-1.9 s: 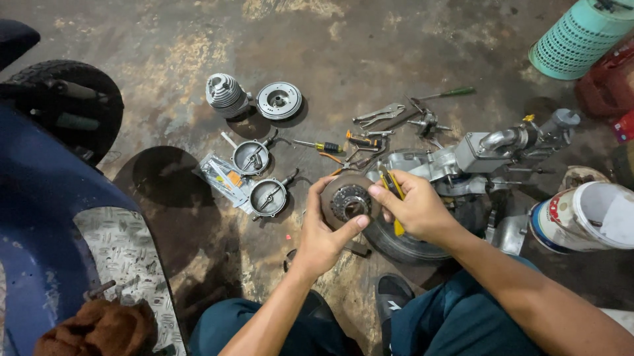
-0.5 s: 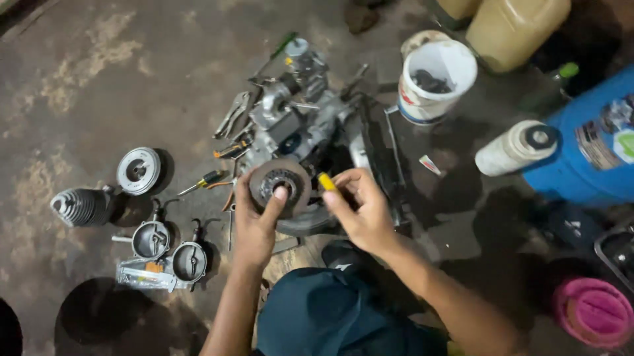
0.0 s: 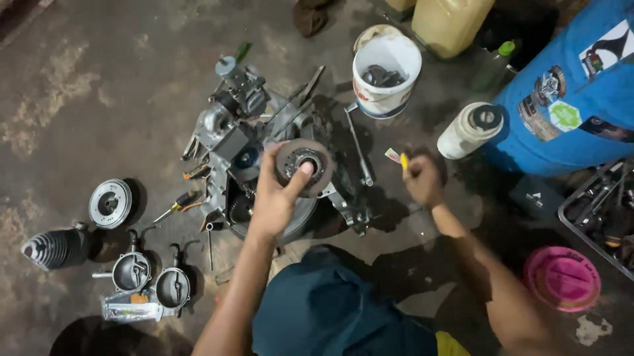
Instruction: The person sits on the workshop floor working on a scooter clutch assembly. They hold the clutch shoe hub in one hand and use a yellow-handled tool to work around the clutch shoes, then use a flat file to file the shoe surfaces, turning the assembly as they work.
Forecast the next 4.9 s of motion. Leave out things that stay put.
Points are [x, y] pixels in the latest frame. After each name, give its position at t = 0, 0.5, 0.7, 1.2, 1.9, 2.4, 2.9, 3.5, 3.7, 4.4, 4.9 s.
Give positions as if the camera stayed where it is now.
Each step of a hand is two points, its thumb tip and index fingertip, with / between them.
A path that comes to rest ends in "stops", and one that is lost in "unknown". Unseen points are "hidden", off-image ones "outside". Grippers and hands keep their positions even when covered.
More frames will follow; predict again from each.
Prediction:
round clutch hub with gear: [304, 166] [328, 171] [372, 167] [477, 197] [510, 225] [411, 188] [169, 203] [205, 211] [213, 198] [125, 109] [196, 53]
yellow utility knife: [405, 162] [399, 197] hidden hidden hidden hidden [408, 208] stops
flat metal file with yellow-black handle: [310, 87] [310, 87] [310, 87] [310, 87] [310, 87] [310, 87] [310, 87] [310, 87] [310, 87] [310, 87] [316, 105]
left hand: [312, 167]/[291, 141] [339, 172]/[319, 150] [384, 170]/[368, 143] [513, 219]/[503, 170] [553, 259]/[537, 208] [441, 211]/[427, 165] [162, 208]/[142, 182] [193, 216]/[182, 193] [207, 201]/[191, 178] [106, 105]/[99, 99] [199, 43]/[183, 42]
right hand: [407, 172]/[409, 170] [400, 204]/[402, 198] [417, 183]/[421, 180] [490, 206]/[489, 196] [525, 227]/[514, 225] [435, 185]/[429, 186] [452, 135]/[431, 139] [454, 128]/[427, 132] [412, 133]/[398, 140] [322, 83]/[321, 81] [308, 113]/[307, 106]

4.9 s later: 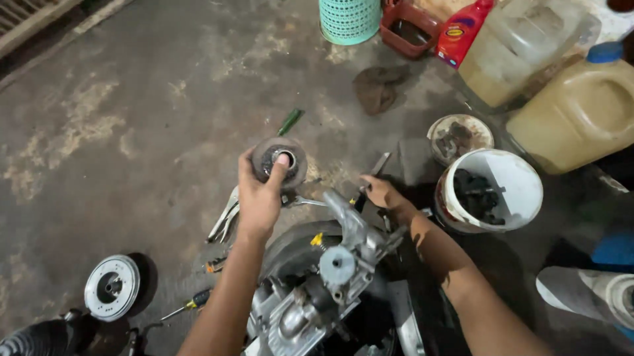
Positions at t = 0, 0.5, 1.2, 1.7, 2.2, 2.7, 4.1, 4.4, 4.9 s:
round clutch hub with gear: [279, 163] [304, 167] [263, 193] outside outside outside outside outside outside
flat metal file with yellow-black handle: [369, 180] [358, 179] [386, 170] [420, 291] outside outside outside outside outside
left hand: [287, 156]/[263, 147] [313, 162]/[293, 153] [272, 188]/[245, 173] outside outside outside outside outside outside
right hand: [362, 189]/[360, 179] [359, 188]/[365, 178] [379, 168]/[377, 154] outside outside outside outside outside outside

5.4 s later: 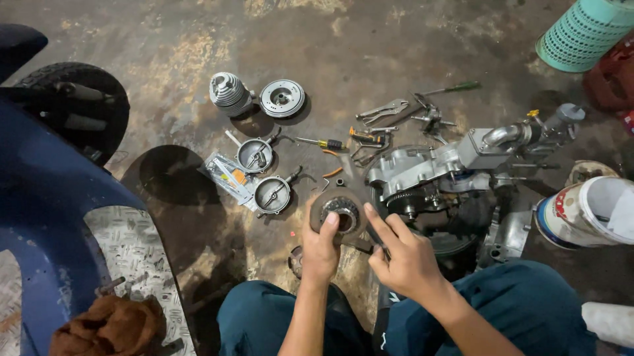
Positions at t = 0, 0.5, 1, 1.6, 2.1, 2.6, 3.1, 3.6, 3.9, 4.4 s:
flat metal file with yellow-black handle: [366, 201] [362, 209] [357, 206] [361, 213] [358, 212] [361, 220] [357, 205] [359, 209] [361, 214] [367, 197]
left hand: [333, 216]/[332, 198] [337, 218]/[342, 206] [341, 221]/[342, 212] [343, 224]/[345, 218] [350, 221]/[348, 219] [341, 218]/[340, 218] [357, 225]/[351, 222] [359, 227]/[353, 228] [352, 226]/[347, 227] [366, 228]/[358, 213]
right hand: [381, 248]/[368, 205] [374, 253]/[363, 207] [366, 255]/[361, 202] [364, 261]/[365, 211] [366, 254]/[355, 211] [371, 265]/[357, 222] [371, 247]/[352, 207] [374, 250]/[358, 209] [376, 253]/[359, 213] [375, 243]/[364, 194]

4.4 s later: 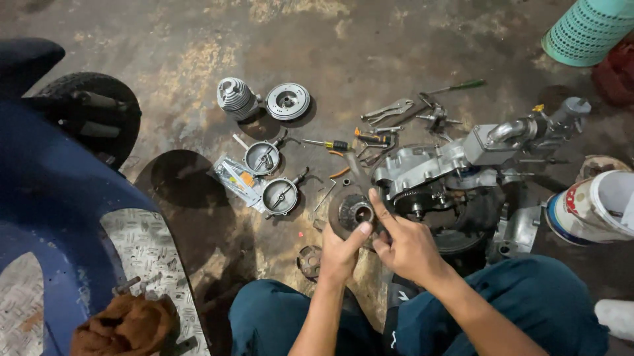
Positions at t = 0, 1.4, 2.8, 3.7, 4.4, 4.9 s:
round clutch hub with gear: [355, 213] [345, 213] [341, 222] [345, 208] [345, 214] [342, 213]
flat metal file with yellow-black handle: [371, 195] [365, 198] [369, 219] [373, 198] [367, 202] [370, 211]
left hand: [371, 225]/[362, 211] [360, 215]/[351, 203] [356, 228]/[352, 216] [334, 213]/[341, 201] [356, 210]/[348, 206] [352, 208]/[348, 205]
right hand: [380, 240]/[368, 192] [371, 242]/[362, 196] [382, 254]/[366, 220] [372, 226]/[365, 193] [379, 232]/[362, 197] [381, 240]/[365, 211]

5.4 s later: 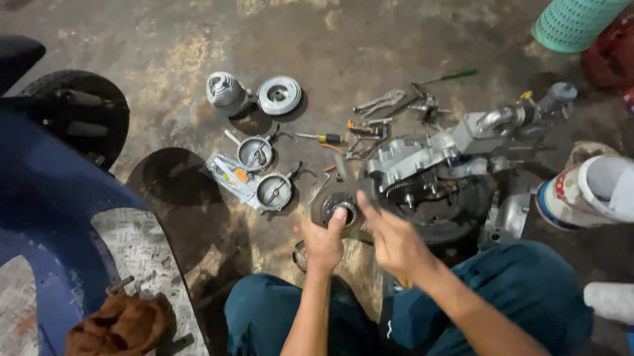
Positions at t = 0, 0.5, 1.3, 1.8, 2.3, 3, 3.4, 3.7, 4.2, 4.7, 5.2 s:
round clutch hub with gear: [337, 210] [342, 216] [343, 217] [350, 221] [354, 224] [352, 223] [354, 220] [351, 216] [343, 213] [339, 213] [346, 216]
flat metal file with yellow-black handle: [359, 198] [359, 197] [370, 211] [368, 204] [365, 198] [364, 195] [389, 191] [374, 197] [365, 202] [362, 203] [360, 192]
left hand: [349, 207]/[342, 201] [357, 211]/[350, 214] [359, 217]/[353, 218] [361, 220]/[355, 222] [371, 228]/[363, 232] [366, 226]/[361, 227] [360, 223]/[350, 206] [359, 220]/[352, 203] [349, 208]/[344, 200] [351, 209]/[345, 205] [360, 215]/[351, 210]
right hand: [374, 226]/[353, 194] [375, 224]/[355, 196] [385, 237]/[364, 210] [382, 230]/[362, 206] [380, 225]/[361, 200] [377, 219]/[360, 196] [401, 222]/[389, 194] [383, 224]/[368, 198] [375, 227]/[359, 201] [375, 226]/[355, 203] [373, 218]/[356, 195]

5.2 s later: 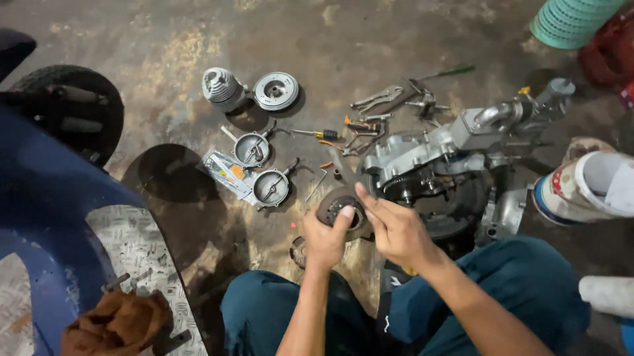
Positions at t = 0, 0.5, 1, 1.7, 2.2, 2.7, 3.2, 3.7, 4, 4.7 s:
round clutch hub with gear: [343, 212] [339, 214] [336, 210] [338, 212] [334, 209] [342, 213] [362, 224] [351, 218] [356, 221] [359, 223]
flat metal file with yellow-black handle: [357, 188] [365, 206] [364, 203] [359, 196] [360, 204] [368, 202] [367, 200] [379, 210] [380, 210] [371, 206]
left hand: [357, 210]/[347, 206] [354, 211]/[346, 207] [347, 205]/[336, 203] [347, 208]/[341, 205] [340, 202]/[336, 199] [353, 214]/[345, 206] [379, 228]/[370, 221] [365, 218]/[357, 212] [371, 223]/[361, 217] [374, 227]/[365, 220]
right hand: [370, 213]/[353, 190] [377, 232]/[361, 213] [378, 228]/[361, 202] [369, 222]/[354, 195] [373, 229]/[357, 204] [387, 224]/[366, 205] [393, 218]/[365, 200] [404, 234]/[377, 213] [405, 230]/[378, 211] [398, 226]/[373, 207]

